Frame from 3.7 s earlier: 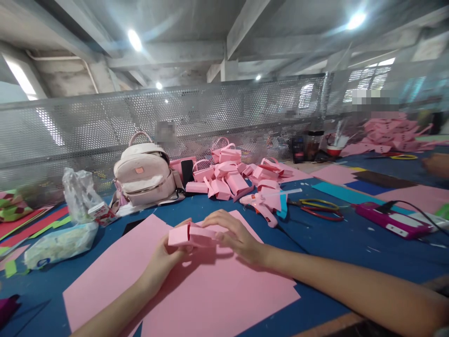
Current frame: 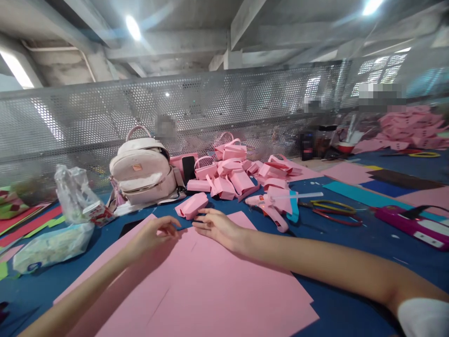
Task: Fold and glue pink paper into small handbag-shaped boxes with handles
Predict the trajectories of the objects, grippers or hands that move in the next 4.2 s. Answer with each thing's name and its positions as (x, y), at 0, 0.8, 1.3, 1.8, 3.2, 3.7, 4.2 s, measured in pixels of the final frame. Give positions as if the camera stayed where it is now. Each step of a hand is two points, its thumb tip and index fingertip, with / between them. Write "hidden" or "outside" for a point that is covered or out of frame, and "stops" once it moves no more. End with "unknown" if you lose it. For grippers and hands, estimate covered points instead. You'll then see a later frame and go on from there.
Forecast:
large pink paper sheet: (133, 281) (131, 281) (169, 276) (205, 286) (221, 288) (221, 279) (213, 266)
left hand: (175, 238)/(180, 229) (164, 227)/(164, 223) (173, 219)/(167, 220) (183, 216)/(190, 208) unknown
right hand: (200, 220)/(200, 211) (205, 222)/(202, 219) (201, 208)/(198, 210) (218, 210)/(209, 210) (224, 233)/(213, 234) (224, 232)/(210, 233) (226, 224)/(214, 214)

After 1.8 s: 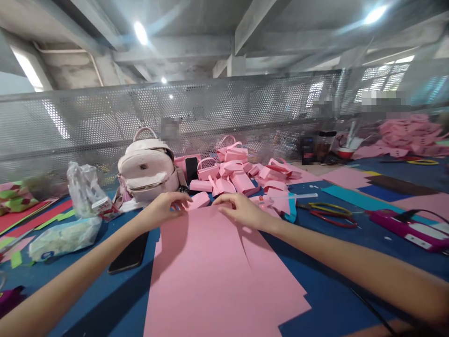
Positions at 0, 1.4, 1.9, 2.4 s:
large pink paper sheet: (207, 276) (220, 276) (220, 267) (213, 254)
right hand: (220, 208)/(211, 207) (225, 230)/(215, 231) (225, 229)/(212, 229) (227, 221)/(216, 212)

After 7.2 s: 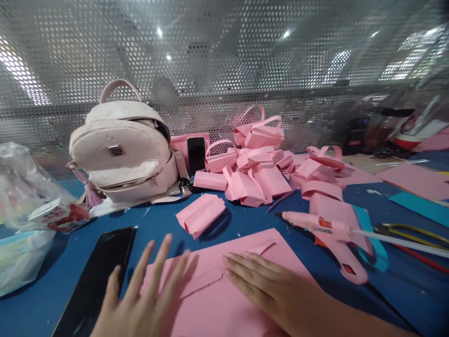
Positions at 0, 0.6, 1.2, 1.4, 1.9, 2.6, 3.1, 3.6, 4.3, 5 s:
large pink paper sheet: (221, 307) (221, 315) (232, 319) (232, 319) (231, 310) (232, 305) (235, 317) outside outside outside
left hand: (181, 307)/(183, 255) (191, 330)/(191, 255) outside/(222, 301) (205, 336)/(219, 300) outside/(222, 302) (201, 322)/(223, 302) outside/(219, 297) (193, 331)/(216, 305) (198, 307)/(206, 302) (209, 297)/(215, 300)
right hand: outside/(224, 277) outside/(225, 278) outside/(226, 280) outside/(226, 279) outside/(224, 278) outside/(224, 274) outside/(228, 277) (255, 326)/(228, 268) (245, 281)/(243, 294) (228, 288)/(227, 296)

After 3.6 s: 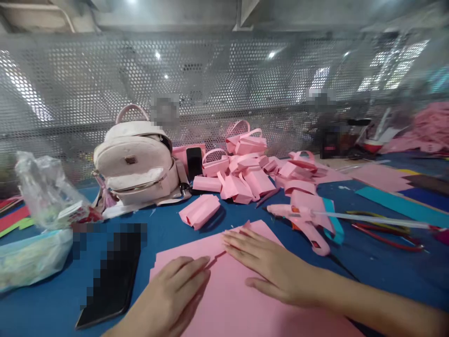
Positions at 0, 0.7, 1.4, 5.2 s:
large pink paper sheet: (232, 300) (248, 328) outside (234, 279)
left hand: (198, 289)/(214, 271) (200, 274)/(207, 272) (208, 268)/(213, 270) unknown
right hand: (243, 284)/(223, 247) (235, 254)/(234, 263) (223, 260)/(222, 266) (241, 295)/(219, 248)

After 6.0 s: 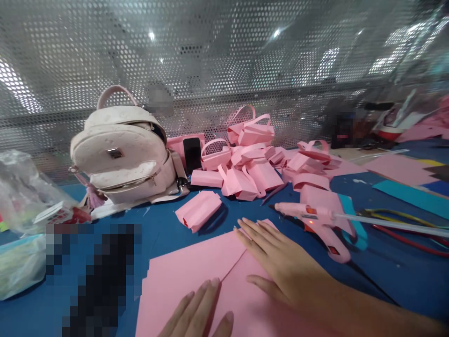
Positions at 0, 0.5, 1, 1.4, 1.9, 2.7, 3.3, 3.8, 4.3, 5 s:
large pink paper sheet: (246, 307) (247, 319) (242, 330) (244, 335) (251, 336) (248, 332) outside outside outside outside
right hand: (246, 272)/(236, 233) (248, 253)/(245, 263) (243, 259)/(248, 270) (242, 259)/(245, 274) (244, 264)/(246, 276) (253, 281)/(258, 279) (258, 272)/(263, 267) (257, 267)/(245, 266) (229, 270)/(236, 270) (235, 259)/(259, 261)

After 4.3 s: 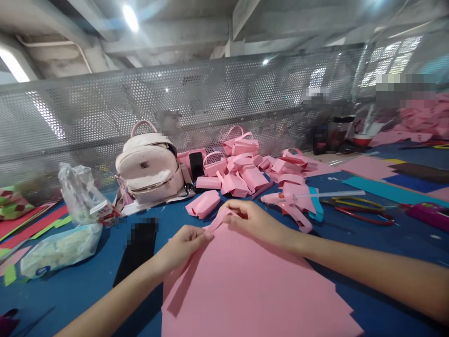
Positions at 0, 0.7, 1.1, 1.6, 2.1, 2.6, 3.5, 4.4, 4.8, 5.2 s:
large pink paper sheet: (249, 286) (259, 288) (265, 287) (270, 282) (263, 286) (267, 287) (273, 277) (275, 267) (267, 257) (197, 291)
left hand: (219, 233)/(196, 246) (217, 232)/(209, 257) (217, 240)/(207, 263) (220, 238)/(199, 260) (223, 238)/(222, 255) (220, 235)/(197, 251) (219, 232)/(199, 257) (207, 220)/(191, 241) (206, 217)/(207, 229) (182, 201)/(179, 207)
right hand: (219, 215)/(225, 222) (221, 207)/(236, 212) (225, 206)/(240, 213) (237, 196)/(251, 205) (235, 208)/(253, 213) (229, 207)/(238, 213) (237, 191)/(246, 198) (255, 177)/(265, 184) (257, 176)/(266, 181) (262, 257)/(271, 252)

